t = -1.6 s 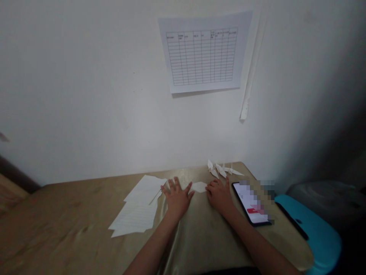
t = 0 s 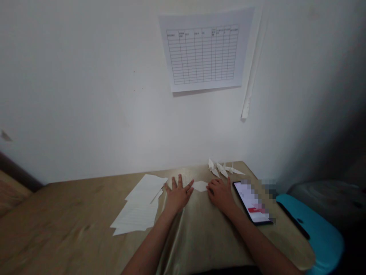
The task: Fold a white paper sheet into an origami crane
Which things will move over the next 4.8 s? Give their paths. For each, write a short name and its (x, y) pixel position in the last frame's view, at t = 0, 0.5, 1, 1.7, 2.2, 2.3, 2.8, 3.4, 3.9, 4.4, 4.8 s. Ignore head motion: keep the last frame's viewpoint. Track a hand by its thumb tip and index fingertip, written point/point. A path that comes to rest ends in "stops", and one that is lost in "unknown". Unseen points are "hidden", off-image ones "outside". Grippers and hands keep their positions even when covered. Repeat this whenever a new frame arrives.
left hand: (192, 189)/(192, 180) (187, 186)/(181, 177) (197, 189)/(192, 173) (197, 192)/(196, 181) (195, 192)/(197, 181) (197, 193)/(200, 184) (198, 193)/(200, 188) (197, 192)/(199, 191) stops

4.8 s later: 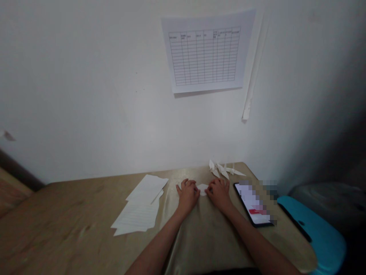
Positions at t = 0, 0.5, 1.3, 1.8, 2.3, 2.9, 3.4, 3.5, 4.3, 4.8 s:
left hand: (198, 191)/(198, 192) (198, 191)/(198, 192) (200, 191)/(200, 190) (198, 193)/(200, 189) (195, 194)/(199, 189) (200, 192)/(198, 189) (197, 192)/(198, 189) (196, 192)/(198, 189) (197, 193)/(201, 185) (201, 193)/(198, 183)

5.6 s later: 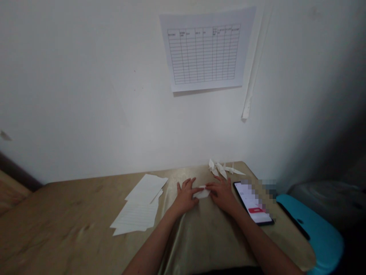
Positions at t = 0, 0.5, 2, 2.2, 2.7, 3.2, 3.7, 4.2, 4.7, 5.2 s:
left hand: (196, 201)/(204, 190) (201, 199)/(202, 191) (200, 192)/(199, 193) (200, 193)/(199, 193) (200, 193)/(201, 187) (200, 192)/(201, 189) (199, 193)/(201, 189) (195, 195)/(200, 189) (196, 194)/(199, 190) (199, 194)/(199, 189)
right hand: (213, 193)/(204, 189) (208, 195)/(205, 195) (207, 190)/(205, 192) (207, 191)/(206, 192) (207, 191)/(205, 189) (206, 190)/(204, 191) (206, 191)/(204, 190) (211, 192)/(204, 190) (211, 192)/(205, 191) (206, 192)/(204, 189)

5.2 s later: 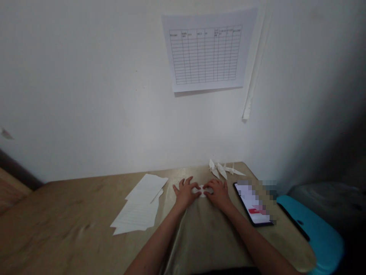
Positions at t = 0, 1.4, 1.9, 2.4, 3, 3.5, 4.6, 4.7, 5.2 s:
right hand: (207, 192)/(204, 189) (210, 192)/(204, 191) (211, 194)/(204, 192) (207, 189)/(204, 187) (209, 187)/(208, 188) (209, 189)/(208, 191) (211, 190)/(209, 193) stops

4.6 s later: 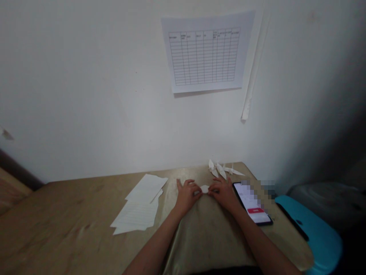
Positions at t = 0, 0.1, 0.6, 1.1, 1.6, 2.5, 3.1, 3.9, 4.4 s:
right hand: (210, 191)/(208, 193) (211, 190)/(209, 192) (211, 191)/(211, 192) (210, 191)/(210, 192) (210, 191)/(210, 191) (214, 193)/(208, 190) (218, 193)/(210, 189) (211, 192)/(209, 193) (209, 190)/(210, 193)

